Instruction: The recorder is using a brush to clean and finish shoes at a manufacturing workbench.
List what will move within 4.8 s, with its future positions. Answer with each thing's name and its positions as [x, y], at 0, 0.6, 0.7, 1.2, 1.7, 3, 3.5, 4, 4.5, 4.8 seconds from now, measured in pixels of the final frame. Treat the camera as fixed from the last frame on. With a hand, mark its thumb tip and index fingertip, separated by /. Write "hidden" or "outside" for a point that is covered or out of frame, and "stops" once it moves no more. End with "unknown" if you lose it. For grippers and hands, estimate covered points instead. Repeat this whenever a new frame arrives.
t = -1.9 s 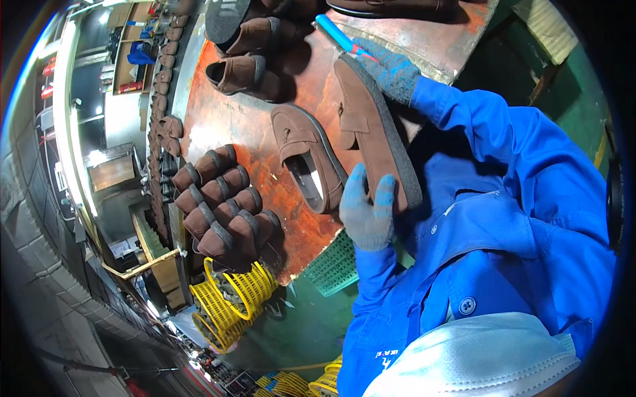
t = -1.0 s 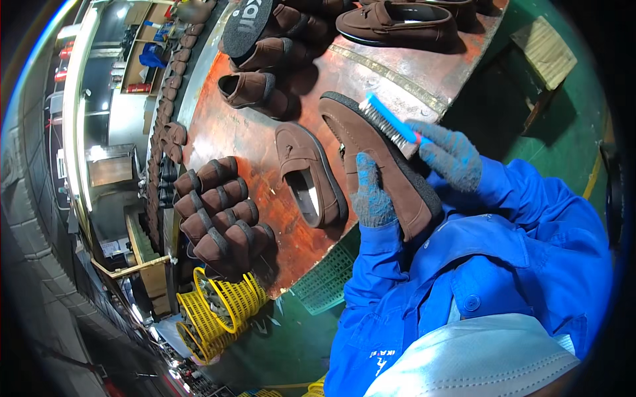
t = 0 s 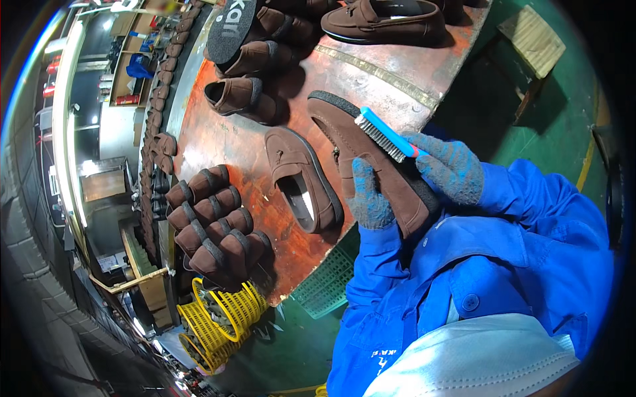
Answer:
blue hand brush: [387, 134] [438, 51] [439, 61] [401, 91] [445, 74] [484, 65] [385, 125] [396, 88] [365, 110] [463, 121]
brown suede loafer: [372, 162] [379, 115] [376, 119] hidden hidden [373, 137] [338, 148] [356, 111] [357, 114] [382, 113]
left hand: [355, 163]/[349, 140] [413, 136]/[411, 114] [412, 124]/[410, 107] unknown
right hand: [425, 160]/[404, 136] [464, 79]/[440, 57] [464, 78]/[444, 55] [439, 90]/[413, 67] [468, 84]/[446, 59] [506, 85]/[494, 63] [424, 134]/[396, 106] [445, 103]/[413, 64] [400, 121]/[385, 96] [484, 135]/[470, 107]

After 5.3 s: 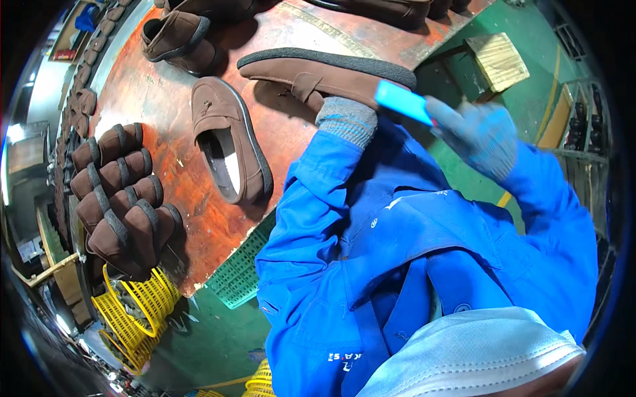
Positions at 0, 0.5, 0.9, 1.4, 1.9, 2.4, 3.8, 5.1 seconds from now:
blue hand brush: [405, 103] [371, 14] [318, 77] [418, 120] [447, 105] [344, 64] [313, 36] [305, 45]
brown suede loafer: [326, 79] [344, 26] [334, 100] [363, 105] [355, 60] [300, 93] [210, 159] [252, 137]
brown suede loafer: [230, 140] [230, 140] [230, 140] [230, 140] [230, 140] [230, 140] [189, 181] hidden
left hand: [368, 99]/[364, 81] [271, 35]/[303, 8] [255, 110]/[287, 77] [259, 115]/[282, 88] [308, 63]/[305, 22] [340, 162]/[316, 151] [275, 173]/[245, 175] [194, 4]/outside
right hand: [440, 132]/[426, 104] [424, 68]/[415, 26] [369, 103]/[350, 75] [452, 147]/[443, 120] [471, 133]/[466, 107] [371, 78]/[364, 60] [334, 44]/[330, 33] [323, 63]/[312, 50]

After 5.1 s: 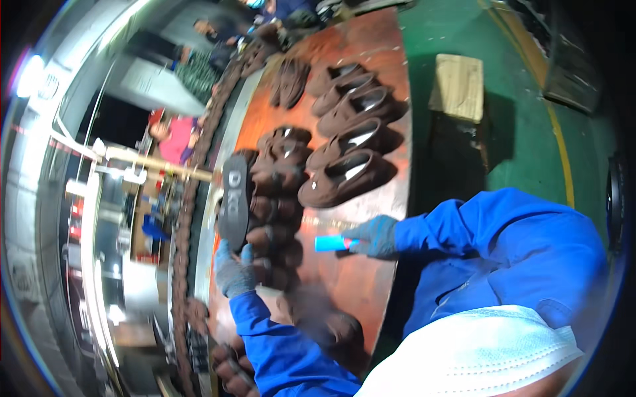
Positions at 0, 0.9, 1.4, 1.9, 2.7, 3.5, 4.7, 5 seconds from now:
blue hand brush: [335, 243] [332, 236] [329, 181] [350, 211] [348, 229] [353, 238] [354, 223] [355, 222]
brown suede loafer: [235, 201] [225, 194] [316, 233] [331, 253] [332, 254] [331, 254] [333, 249] [335, 249]
left hand: [252, 247]/[227, 240] [246, 227]/[200, 215] [299, 262]/[288, 248] [329, 278]/[318, 257] [379, 267]/[344, 269] [384, 277]/[349, 277] [385, 257]/[352, 259] [389, 257]/[355, 258]
right hand: [352, 250]/[341, 241] [351, 245]/[340, 229] [364, 194]/[355, 194] [384, 250]/[371, 235] [382, 260]/[371, 248] [385, 266]/[376, 257] [387, 253]/[376, 243] [387, 255]/[379, 244]

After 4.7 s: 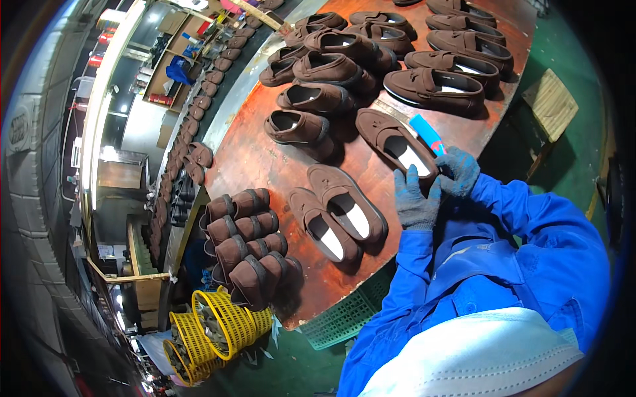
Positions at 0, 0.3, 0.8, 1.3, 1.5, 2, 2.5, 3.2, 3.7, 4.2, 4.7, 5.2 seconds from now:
blue hand brush: [427, 135] [429, 135] [432, 134] [423, 138] [423, 139] [423, 139] [422, 139] [427, 136] [430, 133] [429, 130] [433, 136] [436, 165]
brown suede loafer: [397, 147] [397, 148] [398, 148] [396, 149] [395, 149] [395, 148] [395, 149] [421, 74] [369, 25] [379, 24] stops
left hand: [437, 183]/[408, 167] [440, 186]/[413, 167] [442, 185]/[415, 166] [433, 189]/[406, 171] [430, 190]/[404, 172] [431, 189]/[404, 172] [431, 184]/[408, 173] [451, 134]/[438, 130] [394, 33]/[377, 33] [363, 21]/[335, 15] [268, 73]/[263, 75] [301, 71]/[301, 73]
right hand: [441, 181]/[437, 165] [442, 182]/[439, 167] [443, 182]/[439, 165] [441, 183]/[436, 168] [439, 183]/[434, 168] [439, 183]/[433, 167] [438, 183]/[435, 166] [440, 162]/[441, 156] [444, 166]/[449, 164] [446, 163]/[449, 159] [447, 168]/[454, 167] [456, 172]/[459, 180]

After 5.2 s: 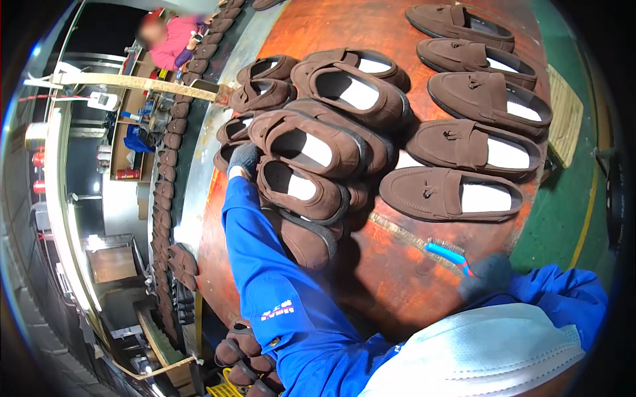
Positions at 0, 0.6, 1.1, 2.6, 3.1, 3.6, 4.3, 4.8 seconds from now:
blue hand brush: [448, 256] [446, 262] [445, 249] [440, 212] [463, 133] [471, 142] [475, 193] [433, 204]
brown suede loafer: [358, 343] [358, 343] [358, 343] [358, 343] [358, 343] [356, 320] [318, 271] [318, 271]
brown suede loafer: [338, 364] [338, 364] [338, 364] [338, 364] [338, 364] [332, 344] [308, 301] [308, 301]
brown suede loafer: [450, 196] [450, 196] [450, 196] [450, 196] [450, 196] [450, 196] [450, 196] [450, 117]
brown suede loafer: [472, 149] [472, 149] [472, 149] [472, 149] [472, 149] [472, 149] [472, 149] [480, 83]
pair of brown suede loafers: [237, 143] [278, 63] [271, 59] stops
stacked brown suede loafers: [303, 241] [303, 241] [303, 241] [316, 192] [322, 200] stops
stacked brown suede loafers: [301, 191] [301, 191] [301, 191] [320, 140] [326, 143] [335, 146] stops
left hand: [256, 147]/[256, 147] [288, 89]/[272, 73] [195, 199]/[189, 192] [307, 200]/[308, 169] [420, 350]/[383, 357] [392, 330]/[372, 339] [516, 177]/[501, 149] [524, 123]/[513, 108]
right hand: [472, 261]/[475, 273] [463, 294]/[476, 285] [467, 284]/[477, 287] [468, 228]/[453, 214] [485, 151]/[476, 134] [479, 174]/[473, 155] [479, 208]/[476, 188] [481, 210]/[482, 193]

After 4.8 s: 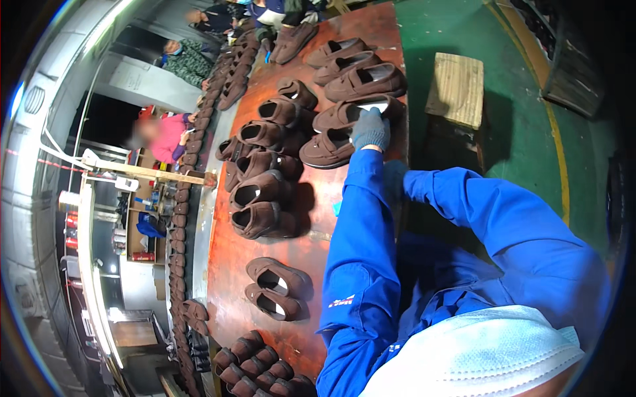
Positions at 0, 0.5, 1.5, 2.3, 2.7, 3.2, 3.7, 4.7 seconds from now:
blue hand brush: [338, 208] [401, 246] [394, 226] [367, 276] [375, 307] [367, 308] [338, 203] [348, 228]
brown suede loafer: [333, 148] [318, 194] [323, 274] stops
brown suede loafer: [353, 113] [361, 193] [360, 261] [371, 260] [364, 269] [364, 273] [373, 271] [379, 274]
left hand: [384, 121]/[375, 116] [351, 218]/[350, 214] [364, 296]/[365, 298] [415, 297]/[385, 310] [417, 305]/[383, 310] [407, 310]/[380, 316] [417, 315]/[380, 315] [383, 287]/[372, 273]
right hand: [381, 198]/[380, 187] [424, 235]/[415, 226] [422, 243]/[407, 231] [398, 270]/[378, 266] [408, 293]/[388, 294] [396, 288]/[381, 292] [370, 205]/[360, 191] [375, 239]/[366, 225]

